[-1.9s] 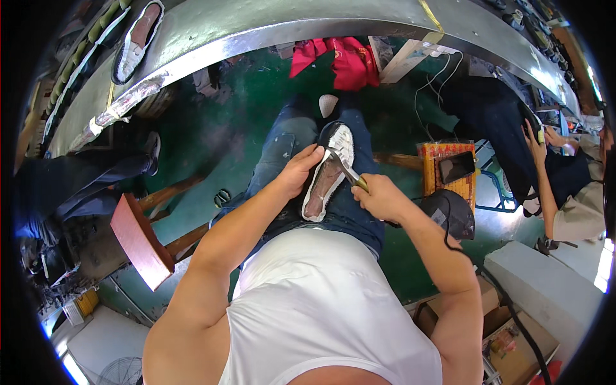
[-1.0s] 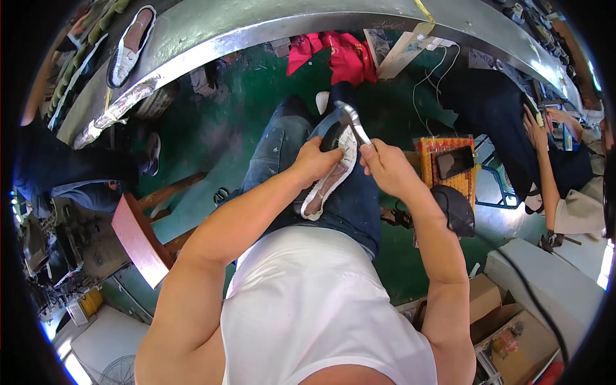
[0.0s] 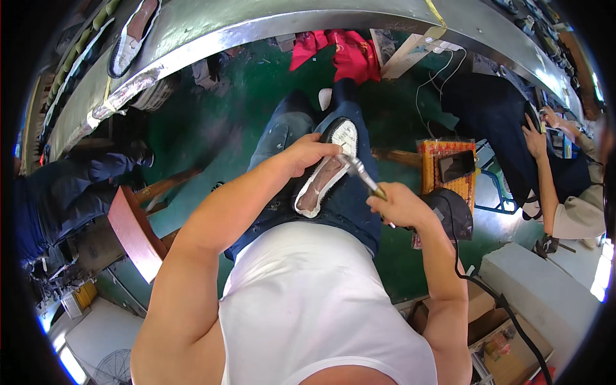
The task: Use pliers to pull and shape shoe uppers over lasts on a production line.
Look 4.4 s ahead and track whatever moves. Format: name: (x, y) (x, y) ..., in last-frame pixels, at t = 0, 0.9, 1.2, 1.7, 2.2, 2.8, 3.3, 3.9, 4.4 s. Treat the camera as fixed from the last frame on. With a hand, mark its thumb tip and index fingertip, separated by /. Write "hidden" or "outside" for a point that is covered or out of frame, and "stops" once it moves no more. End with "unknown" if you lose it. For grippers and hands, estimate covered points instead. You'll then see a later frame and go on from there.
metal lasting pliers with yellow handles: (366, 178) (345, 170) (338, 190) (359, 177) (361, 160) (355, 163) (368, 170) (359, 179) (329, 174)
black and olive shoe on a last: (325, 168) (332, 165) (330, 164) outside outside outside outside hidden hidden
black and olive shoe on a last: (135, 35) (135, 35) (135, 35) (135, 35) (135, 35) (131, 39) (314, 169) (310, 164) (297, 175)
left hand: (338, 148)/(325, 142) (324, 184)/(303, 145) (321, 201)/(309, 159) (199, 50)/(207, 32) outside (136, 45)/(138, 59) (321, 186)/(299, 159) (312, 122)/(311, 100) (297, 143)/(300, 119)
right hand: (370, 201)/(379, 209) (351, 183)/(363, 186) (347, 203)/(356, 200) (364, 182)/(356, 192) (367, 168)/(356, 181) (362, 166)/(352, 181) (371, 177)/(361, 185) (354, 204)/(352, 194) (323, 195)/(318, 192)

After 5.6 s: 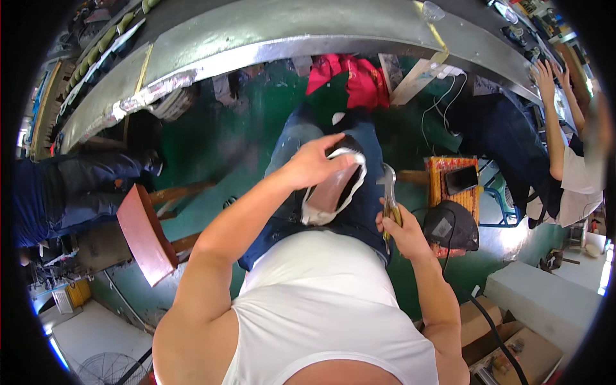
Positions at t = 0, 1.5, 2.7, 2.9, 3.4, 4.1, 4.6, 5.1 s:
metal lasting pliers with yellow handles: (390, 195) (361, 170) (374, 178) (393, 188) (369, 198) (372, 194) (377, 181) (372, 191)
black and olive shoe on a last: (333, 183) (347, 169) (345, 164) (340, 149) (348, 181) (348, 186) (348, 183) (350, 174)
left hand: (350, 161)/(342, 135) (335, 167)/(332, 149) (323, 201)/(321, 157) (341, 167)/(339, 113) (335, 182)/(332, 170) (339, 188)/(333, 159) (349, 190)/(338, 153) (344, 182)/(348, 154)
right hand: (383, 221)/(380, 206) (373, 189)/(376, 177) (372, 195)/(370, 204) (393, 197)/(383, 202) (378, 219)/(379, 217) (385, 206)/(392, 202) (391, 186)/(392, 171) (370, 203)/(366, 210)

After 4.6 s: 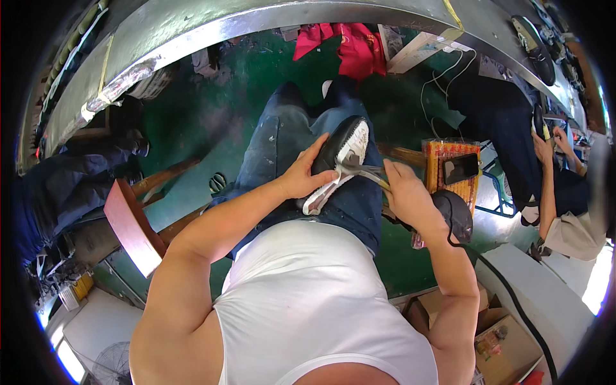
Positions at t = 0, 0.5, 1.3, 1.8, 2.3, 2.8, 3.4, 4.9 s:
metal lasting pliers with yellow handles: (368, 173) (361, 181) (354, 175) (372, 164) (375, 164) (373, 151) (384, 128) (360, 139)
black and olive shoe on a last: (337, 165) (339, 159) (341, 158) (344, 151) outside outside outside outside
left hand: (335, 178)/(325, 135) (330, 170)/(335, 140) (333, 175)/(314, 139) (348, 194)/(322, 143) outside outside outside outside
right hand: (382, 180)/(385, 163) (358, 195)/(354, 201) (358, 190)/(368, 189) (371, 185)/(371, 190) (377, 174)/(367, 184) (377, 161)/(366, 172) (390, 135)/(376, 148) (367, 145)/(351, 158)

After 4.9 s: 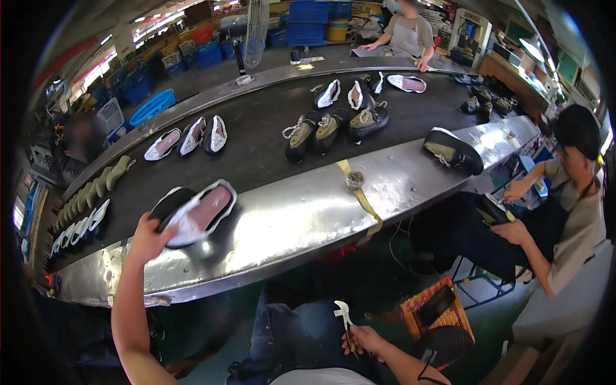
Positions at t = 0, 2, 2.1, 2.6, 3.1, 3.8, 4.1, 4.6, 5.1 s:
metal lasting pliers with yellow handles: (346, 322) (349, 357) (343, 366) (320, 348) (356, 324) (341, 375) (340, 370) (343, 359) (353, 344)
black and olive shoe on a last: (200, 215) (317, 381) (315, 381) (312, 368) (321, 359) (328, 362) (325, 364) (324, 358) (326, 359)
black and olive shoe on a last: (169, 208) (173, 317) stops
left hand: (176, 231)/(162, 235) (316, 346)/(330, 340) (316, 342)/(329, 335) (306, 359)/(304, 335) (315, 347)/(315, 345) (320, 379)/(310, 350) (300, 352)/(315, 347) (309, 354)/(309, 342) (329, 365)/(326, 343)
right hand: (352, 326)/(344, 338) (329, 375)/(334, 356) outside/(330, 361) (326, 369)/(329, 339) (334, 353)/(350, 331) (356, 383)/(354, 373) (359, 378)/(359, 371) (358, 373)/(356, 359) (361, 361)/(368, 357)

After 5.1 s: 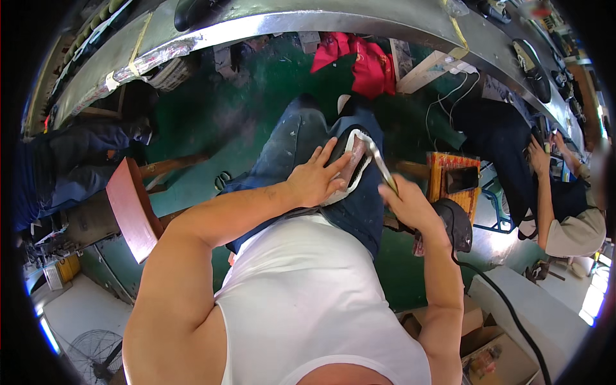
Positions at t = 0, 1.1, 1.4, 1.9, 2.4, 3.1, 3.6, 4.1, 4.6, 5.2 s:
metal lasting pliers with yellow handles: (379, 164) (394, 187) (372, 191) (359, 182) (368, 176) (346, 173) (359, 175) (371, 147) (377, 163) (401, 208)
black and olive shoe on a last: (347, 166) (342, 159) (335, 166) (339, 170) (347, 170) (332, 161) (338, 170) stops
left hand: (339, 182)/(346, 153) (370, 138)/(359, 112) (324, 155)/(326, 147) (331, 157)/(328, 157) (343, 164)/(336, 165) (330, 146)/(320, 135) (336, 152)/(343, 134) (346, 154)/(333, 129) (353, 157)/(341, 134) (347, 156)/(334, 132)
right hand: (382, 188)/(387, 189) (383, 206)/(384, 199) (374, 216)/(373, 215) (364, 205)/(360, 203) (375, 206)/(375, 204) (338, 189)/(339, 196) (365, 190)/(354, 194) (374, 154)/(373, 168) (376, 178)/(380, 186) (397, 225)/(400, 227)

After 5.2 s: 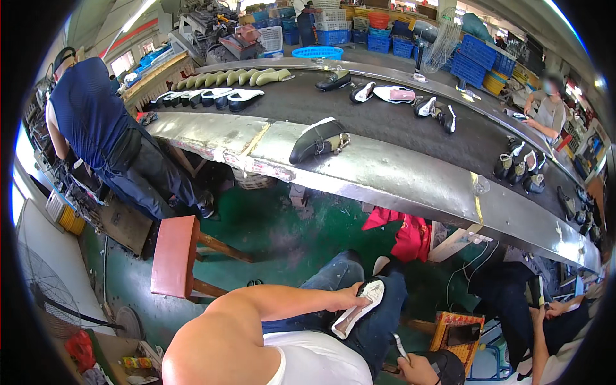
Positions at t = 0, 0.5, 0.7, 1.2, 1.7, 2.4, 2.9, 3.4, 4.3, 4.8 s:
metal lasting pliers with yellow handles: (401, 348) (366, 323) (368, 332) (390, 307) (383, 306) (395, 316) (394, 312) (393, 311) (395, 316) (395, 321)
black and olive shoe on a last: (358, 308) (361, 307) (363, 311) (363, 306) (363, 313) (389, 177) (382, 118) (392, 127) stops
black and olive shoe on a last: (319, 141) (319, 141) (319, 141) (319, 141) (319, 141) (319, 141) (319, 141) (327, 138) (360, 308) (360, 305)
left hand: (370, 302)/(366, 283) (374, 304)/(370, 284) (375, 307)/(368, 285) (352, 314)/(352, 287) (356, 321)/(354, 296) (386, 171)/(388, 165) (382, 127)/(390, 116) (308, 157)/(303, 146) (353, 323)/(346, 297) (380, 287)/(385, 273)
right hand: (394, 360)/(396, 363) (369, 336)/(377, 332) (371, 345)/(377, 345) (391, 321)/(387, 329) (383, 316)/(382, 329) (397, 321)/(383, 328) (397, 317)/(382, 325) (398, 316)/(381, 323) (399, 321)/(383, 325) (383, 335)/(382, 330)

